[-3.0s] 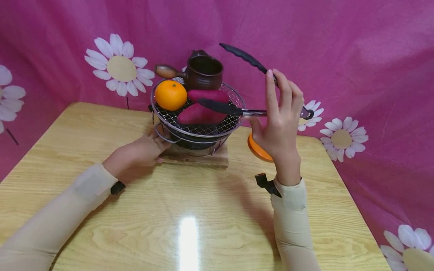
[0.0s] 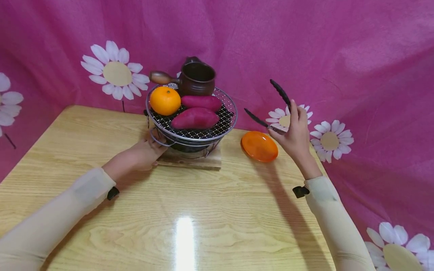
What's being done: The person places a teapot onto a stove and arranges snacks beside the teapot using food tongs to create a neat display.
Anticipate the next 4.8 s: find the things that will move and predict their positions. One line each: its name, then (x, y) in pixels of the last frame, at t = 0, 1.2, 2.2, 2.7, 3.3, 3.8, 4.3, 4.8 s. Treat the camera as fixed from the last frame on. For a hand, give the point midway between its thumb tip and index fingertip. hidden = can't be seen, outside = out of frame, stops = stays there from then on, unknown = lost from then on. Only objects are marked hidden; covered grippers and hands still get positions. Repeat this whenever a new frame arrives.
black-tipped metal food tongs: (271, 128) (236, 156) (228, 183) (225, 186) (224, 192) (228, 193) (232, 194) (233, 193)
right hand: (279, 116) (235, 141) (223, 169) (219, 175) (219, 178) (224, 179) (228, 179) (228, 179)

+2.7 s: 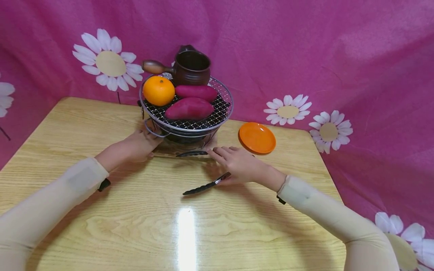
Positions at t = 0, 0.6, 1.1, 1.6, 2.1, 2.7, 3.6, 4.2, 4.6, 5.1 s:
black-tipped metal food tongs: (221, 178) (220, 184) (224, 185) (229, 185) stops
right hand: (215, 167) (216, 170) (220, 171) (224, 171) (225, 171) (225, 171) (225, 171) (226, 170) (226, 170) (224, 173)

